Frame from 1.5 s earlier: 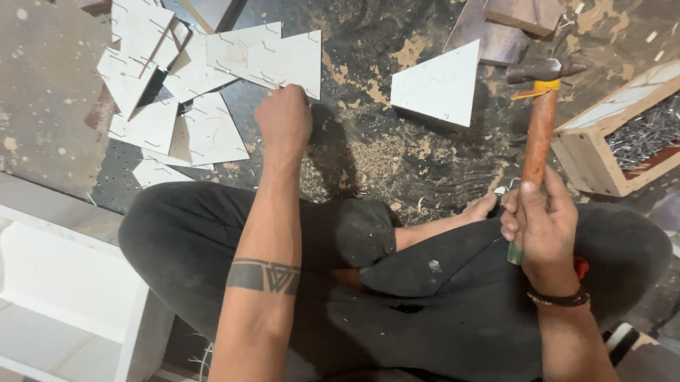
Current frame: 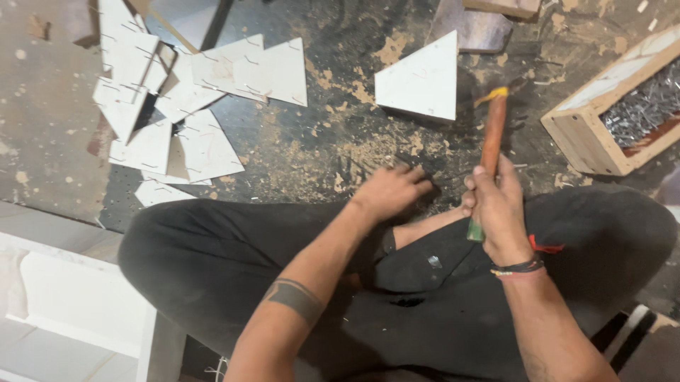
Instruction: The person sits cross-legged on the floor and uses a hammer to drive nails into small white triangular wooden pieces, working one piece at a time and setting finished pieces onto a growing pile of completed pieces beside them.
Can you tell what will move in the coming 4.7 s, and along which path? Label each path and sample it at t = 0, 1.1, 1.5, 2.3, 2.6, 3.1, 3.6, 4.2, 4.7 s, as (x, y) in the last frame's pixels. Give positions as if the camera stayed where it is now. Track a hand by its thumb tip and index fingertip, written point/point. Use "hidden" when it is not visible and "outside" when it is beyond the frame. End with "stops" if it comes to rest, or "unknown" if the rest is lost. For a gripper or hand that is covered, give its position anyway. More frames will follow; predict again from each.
hammer with orange wooden handle: (492, 143) (510, 124) (487, 130) (456, 137) (452, 137) (443, 151) (454, 150) (465, 142) (482, 159)
tapered wooden box assembly with white face: (421, 82) (421, 82) (428, 81) (429, 83) (430, 81) (437, 82) (441, 82) stops
left hand: (409, 197)/(425, 181) (379, 101)/(380, 85) (398, 99)/(399, 94) (401, 107)/(404, 97) (402, 106)/(405, 96) (406, 108)/(405, 93) (408, 110)/(408, 95) (402, 108)/(399, 82) (406, 107)/(403, 82)
right hand: (478, 168)/(481, 151) (480, 172)/(501, 138) (468, 178)/(483, 143) (450, 190)/(461, 150) (449, 191)/(460, 152) (451, 196)/(462, 156) (456, 204)/(467, 163) (464, 196)/(475, 158) (471, 204)/(478, 169)

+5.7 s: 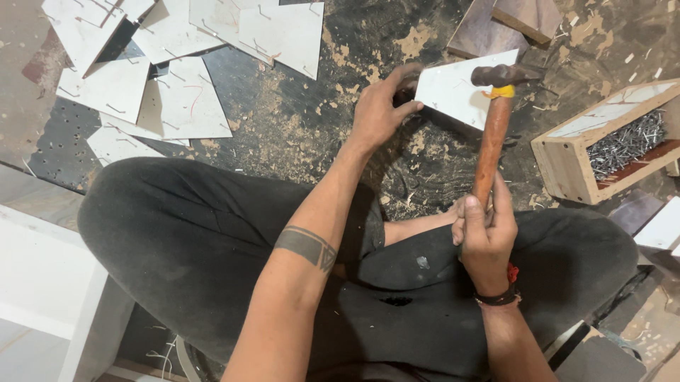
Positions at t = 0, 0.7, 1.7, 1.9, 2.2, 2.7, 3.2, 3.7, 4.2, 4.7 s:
hammer with orange wooden handle: (491, 149) (502, 170) (509, 144) (504, 145) (479, 150) (500, 131) (522, 126) (505, 159) (452, 147) (454, 155)
tapered wooden box assembly with white face: (465, 92) (447, 82) (456, 76) (449, 77) (415, 62) (427, 70) (444, 79) (433, 80) (408, 63) (385, 62)
left hand: (420, 106)/(417, 66) (399, 96)/(396, 61) (410, 106)/(401, 57) (410, 99)/(404, 59) (365, 47)/(370, 17) (411, 50)/(423, 23) (412, 65)/(419, 43) (398, 114)/(413, 38) (404, 86)/(404, 9) (381, 92)/(352, 60)
right hand: (471, 199)/(485, 168) (482, 215)/(496, 180) (489, 200)/(504, 164) (488, 198)/(500, 163) (475, 201)/(481, 167) (513, 197)/(535, 145) (544, 191)/(549, 138) (507, 217)/(504, 185) (447, 189)/(449, 164) (445, 180)/(434, 170)

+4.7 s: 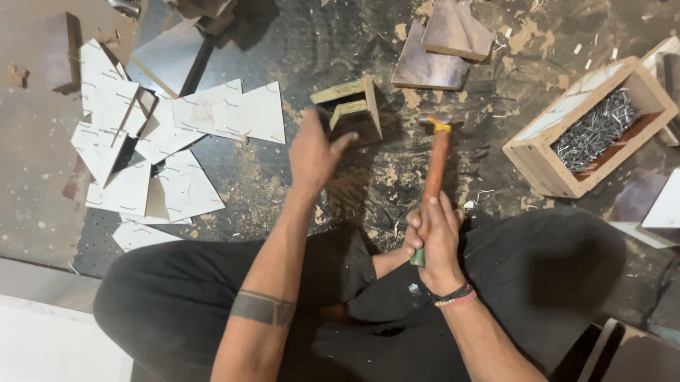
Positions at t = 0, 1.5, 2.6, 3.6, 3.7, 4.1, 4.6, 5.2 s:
hammer with orange wooden handle: (435, 175) (400, 178) (390, 187) (460, 177) (453, 178) (431, 176) (390, 183) (402, 175)
tapered wooden box assembly with white face: (351, 108) (338, 112) (338, 117) (347, 115) (346, 116) (348, 119) stops
left hand: (353, 135)/(322, 114) (336, 141)/(314, 115) (341, 148)/(315, 115) (344, 138)/(321, 112) (345, 139)/(321, 112) (345, 141)/(319, 108) (340, 143)/(313, 112) (332, 147)/(308, 116)
right hand: (431, 200)/(421, 193) (407, 200)/(394, 192) (398, 206)/(384, 206) (442, 203)/(426, 194) (421, 207)/(411, 200) (423, 199)/(407, 193) (403, 206)/(388, 210) (404, 202)/(389, 207)

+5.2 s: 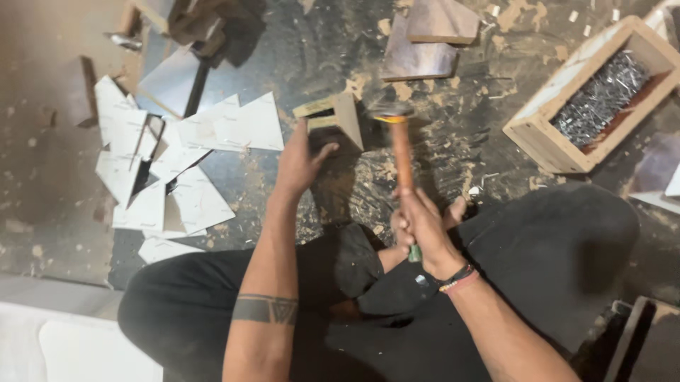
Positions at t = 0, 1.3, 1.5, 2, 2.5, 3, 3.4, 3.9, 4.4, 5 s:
hammer with orange wooden handle: (404, 168) (425, 146) stops
white trapezoid panel with nails: (253, 124) (263, 128) (276, 128) (326, 105) (338, 104) (345, 103) (333, 117) (337, 112) (334, 112) (325, 114)
left hand: (334, 148)/(308, 120) (273, 143)/(255, 103) (269, 132)/(258, 113) (319, 119)/(311, 114) (313, 131)/(300, 116) (340, 146)/(309, 112) (328, 157)/(305, 123) (321, 150)/(308, 119) (319, 148)/(305, 122) (329, 136)/(292, 123)
right hand: (410, 195)/(396, 201) (407, 174)/(430, 152) (406, 172)/(425, 153) (374, 157)/(389, 125) (361, 157)/(362, 136) (373, 120)/(373, 113) (362, 134)/(363, 127) (367, 135)/(369, 124) (369, 129)/(371, 123) (362, 133)/(362, 127)

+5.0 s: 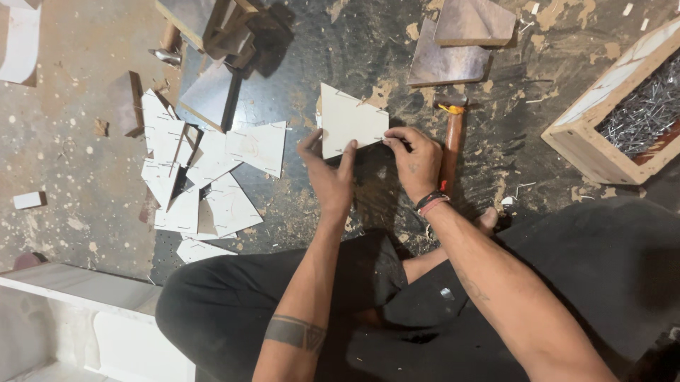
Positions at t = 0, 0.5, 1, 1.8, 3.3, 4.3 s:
hammer with orange wooden handle: (452, 154) (452, 154) (452, 154) (415, 187) (406, 184) (390, 178)
tapered wooden box assembly with white face: (343, 134) (336, 129) (339, 128) (338, 122) (321, 123) (322, 122)
white trapezoid panel with nails: (351, 121) (352, 120) (353, 118) (354, 110) (350, 107) (353, 104)
left hand: (355, 142)/(319, 129) (353, 140)/(341, 130) (354, 139)/(338, 128) (354, 132)/(336, 121) (357, 130)/(334, 118) (364, 130)/(331, 116)
right hand: (389, 138)/(389, 133) (391, 135)/(391, 131) (400, 148)/(412, 123) (411, 201)/(406, 189) (403, 204)/(398, 202) (395, 202)/(388, 193)

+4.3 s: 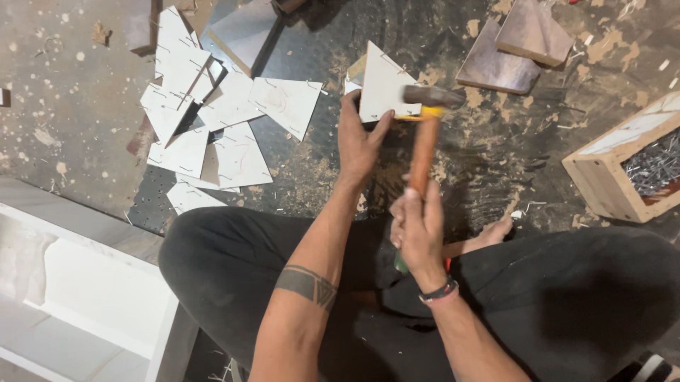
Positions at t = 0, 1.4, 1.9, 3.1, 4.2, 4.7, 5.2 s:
hammer with orange wooden handle: (421, 168) (404, 165) (438, 171) (433, 158) (457, 175) (455, 176) (468, 174)
tapered wooden box assembly with white face: (376, 92) (371, 93) (370, 96) (372, 99) (355, 108) (382, 111) (390, 135)
white trapezoid panel with nails: (387, 86) (383, 87) (381, 92) (384, 96) (364, 101) (388, 109) (395, 141)
left hand: (390, 116)/(360, 92) (380, 126)/(370, 106) (391, 124)/(373, 111) (391, 125)/(379, 108) (341, 121)/(334, 78) (397, 138)/(397, 93) (401, 161)/(408, 115)
right hand: (411, 193)/(404, 183) (399, 189)/(400, 187) (433, 186)/(424, 182) (423, 181)/(420, 178) (437, 183)/(441, 177) (433, 178)/(454, 172) (398, 159)/(410, 110)

